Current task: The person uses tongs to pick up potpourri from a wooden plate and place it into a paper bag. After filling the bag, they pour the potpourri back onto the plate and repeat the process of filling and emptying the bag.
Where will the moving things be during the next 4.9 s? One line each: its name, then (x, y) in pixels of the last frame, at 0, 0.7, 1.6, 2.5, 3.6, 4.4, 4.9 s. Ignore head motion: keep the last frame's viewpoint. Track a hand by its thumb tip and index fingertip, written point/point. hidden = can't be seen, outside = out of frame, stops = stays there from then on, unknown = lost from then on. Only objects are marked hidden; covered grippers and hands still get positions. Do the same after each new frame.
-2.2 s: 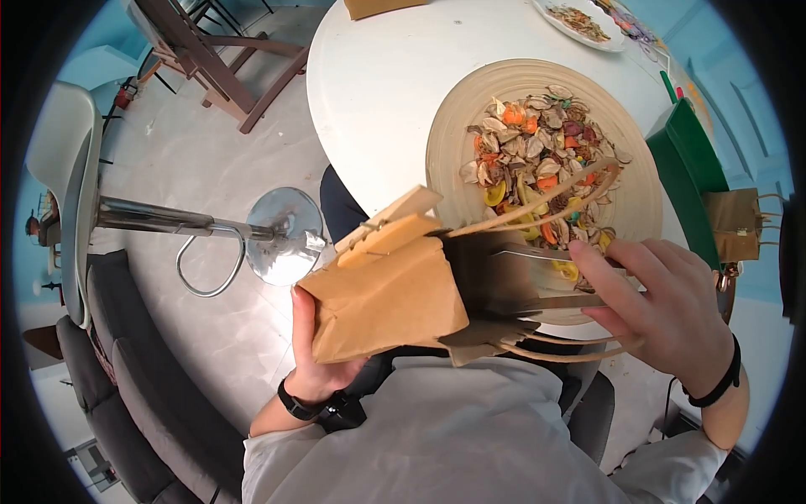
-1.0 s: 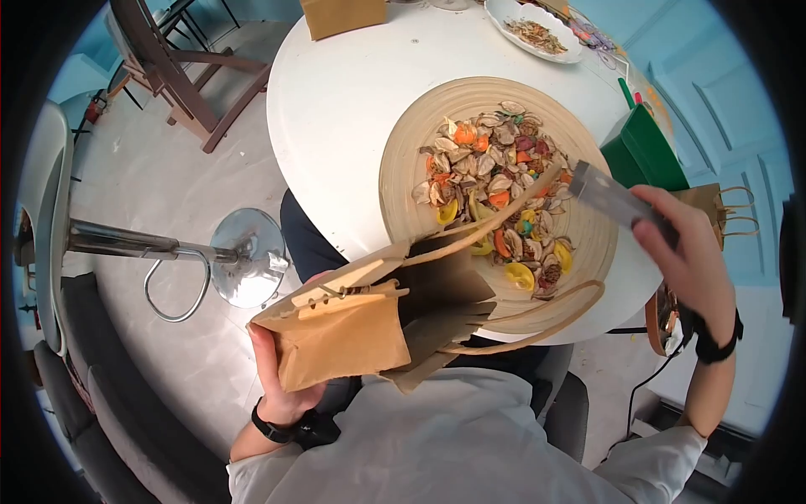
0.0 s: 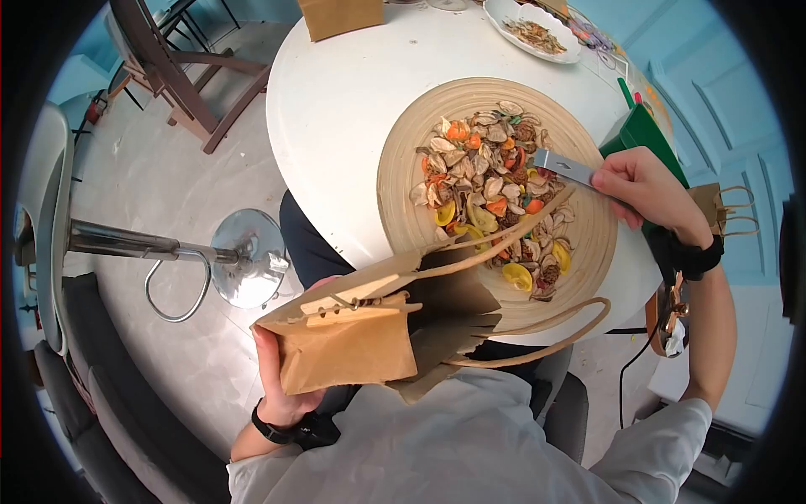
metal tongs: (573, 170) (541, 273) (551, 203) (516, 266) (568, 172) (569, 198) (489, 244)
left hand: (241, 329)/(313, 283) (251, 326)/(323, 286) (247, 329)/(312, 284) (250, 335)/(329, 288) (245, 334)/(312, 298) (248, 339)/(315, 295) (246, 339)/(308, 302)
right hand: (594, 176)/(613, 204) (576, 278)/(586, 272) (564, 205)/(606, 216) (522, 288)/(581, 269) (582, 171)/(622, 185) (575, 200)/(627, 221) (493, 267)/(571, 234)

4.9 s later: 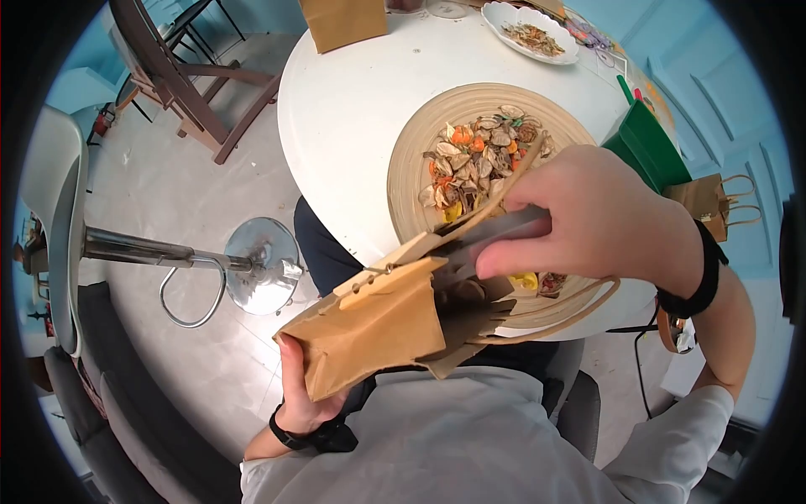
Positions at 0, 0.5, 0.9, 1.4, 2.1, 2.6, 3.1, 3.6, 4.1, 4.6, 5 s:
metal tongs: (491, 239) (621, 197) (538, 219) (550, 211) (498, 270) (589, 132) (514, 151) (538, 179) (548, 223) (571, 193) (573, 176)
right hand: (495, 259)/(568, 227) (628, 192)/(672, 217) (554, 221)/(604, 244) (564, 216)/(613, 237) (519, 283)/(590, 244) (594, 128)/(641, 155) (525, 151)/(582, 164) (549, 181)/(598, 200) (566, 219)/(622, 223) (588, 190)/(648, 192) (577, 165)/(631, 190)

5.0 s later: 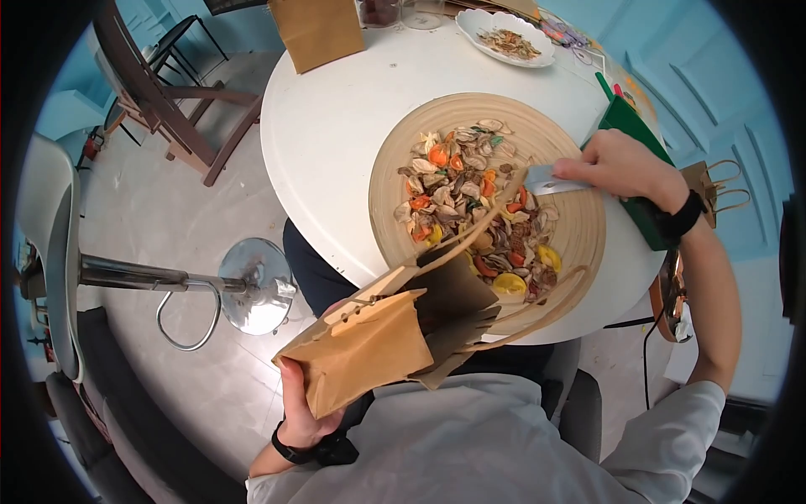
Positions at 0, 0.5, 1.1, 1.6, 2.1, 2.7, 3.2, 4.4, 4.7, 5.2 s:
metal tongs: (554, 179) (528, 189) (475, 261) (576, 188) (504, 228) (520, 216) (500, 264) (490, 154) (511, 182) (527, 223)
right hand: (557, 168)/(614, 188) (531, 184)/(589, 198) (492, 257)/(575, 249) (586, 182)/(643, 194) (517, 226)/(583, 220) (530, 217)/(585, 223) (521, 259)/(597, 227) (490, 132)/(548, 127) (512, 167)/(566, 168) (533, 188)/(597, 202)

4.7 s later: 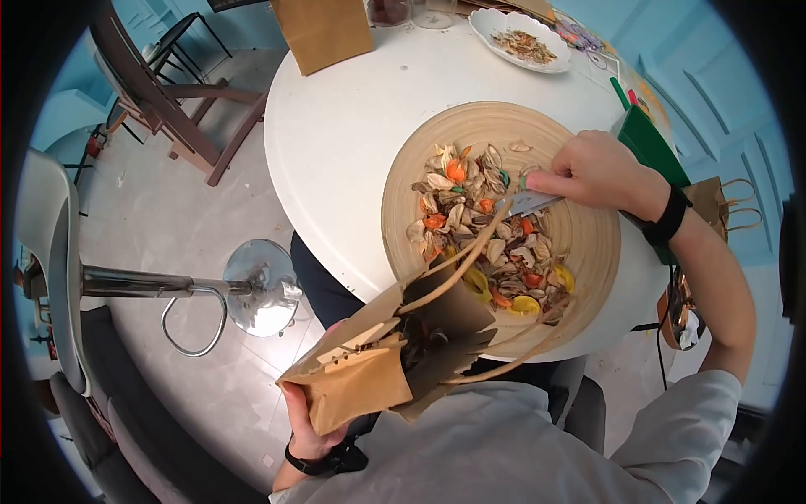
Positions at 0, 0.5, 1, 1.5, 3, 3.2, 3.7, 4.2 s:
brown paper bag with clothespin: (393, 353) (407, 349) (412, 352) (411, 354) (409, 348) (407, 346) (409, 348) (404, 343)
metal tongs: (529, 200) (548, 252) (580, 166) (535, 220) (524, 180) (526, 225) (543, 219) (570, 155)
left hand: (275, 384)/(328, 340) (285, 390)/(337, 341) (293, 392)/(344, 342) (292, 393)/(342, 344) (286, 387)/(338, 343) stops
right hand: (531, 185)/(585, 186) (557, 219)/(618, 231) (591, 156)/(640, 171) (542, 215)/(599, 203) (536, 189)/(560, 174) (537, 238)/(560, 216) (560, 229)/(591, 229) (588, 171)/(606, 190)

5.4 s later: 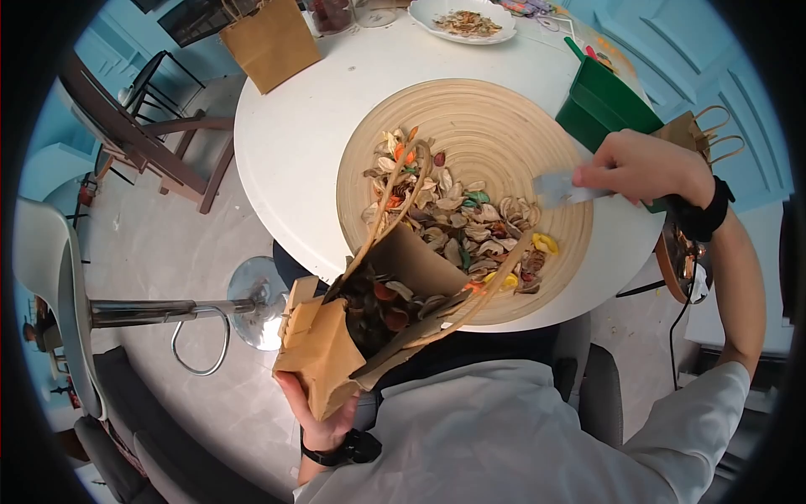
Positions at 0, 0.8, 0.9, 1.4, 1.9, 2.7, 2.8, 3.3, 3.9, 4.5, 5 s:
brown paper bag with clothespin: hidden (374, 324) (377, 324) (376, 325) (378, 327) (381, 323) (379, 324) (378, 319) (377, 322) (378, 321) (373, 349)
metal tongs: (569, 188) (508, 218) (509, 208) (513, 172) (486, 195) (488, 182) (464, 226) (512, 133) (458, 206) (477, 220) (535, 204)
right hand: (575, 176)/(627, 195) (517, 219)/(578, 223) (522, 206)/(585, 216) (531, 172)/(600, 176) (500, 190)/(565, 198) (500, 186)/(571, 185) (485, 220)/(561, 194) (522, 124)/(581, 136) (472, 203)/(531, 184) (494, 210)/(559, 193) (575, 230)/(595, 215)

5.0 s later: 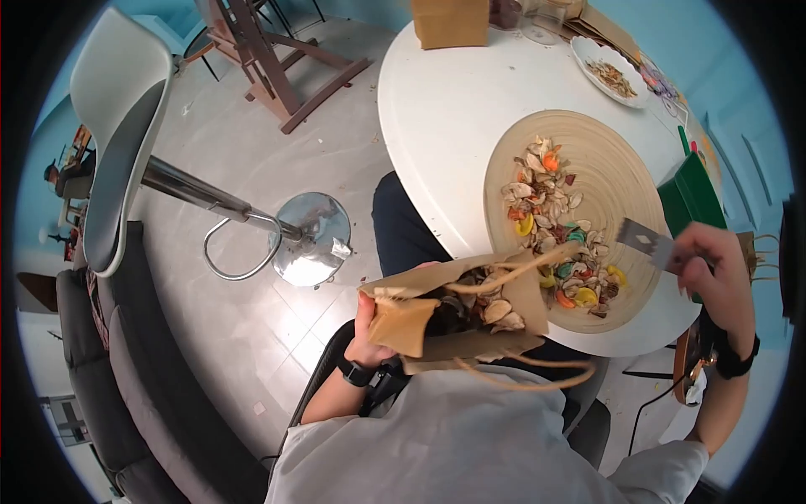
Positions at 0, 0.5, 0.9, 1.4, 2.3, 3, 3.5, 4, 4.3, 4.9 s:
brown paper bag with clothespin: (453, 315) (391, 323) (397, 287) (444, 323) (469, 306) (478, 302) (469, 299) stops
metal tongs: (649, 243) (675, 296) (661, 284) (651, 282) (610, 235) (583, 264) (658, 229) (600, 223) (599, 224) (585, 259)
left hand: (366, 309)/(413, 270) (368, 280)/(429, 266) (380, 274)/(439, 275) (354, 309)/(404, 277) (371, 320)/(418, 277) (380, 315)/(432, 272) (363, 307)/(419, 277) (359, 306)/(413, 277) (359, 306)/(413, 278) (364, 309)/(415, 280)
right hand: (674, 269)/(678, 270) (701, 324)/(686, 321) (688, 297)/(679, 311) (659, 275)/(685, 311) (616, 237)/(648, 269) (595, 274)/(640, 279) (667, 228)/(692, 261) (610, 225)/(645, 259) (605, 225)/(638, 258) (606, 261)/(651, 281)

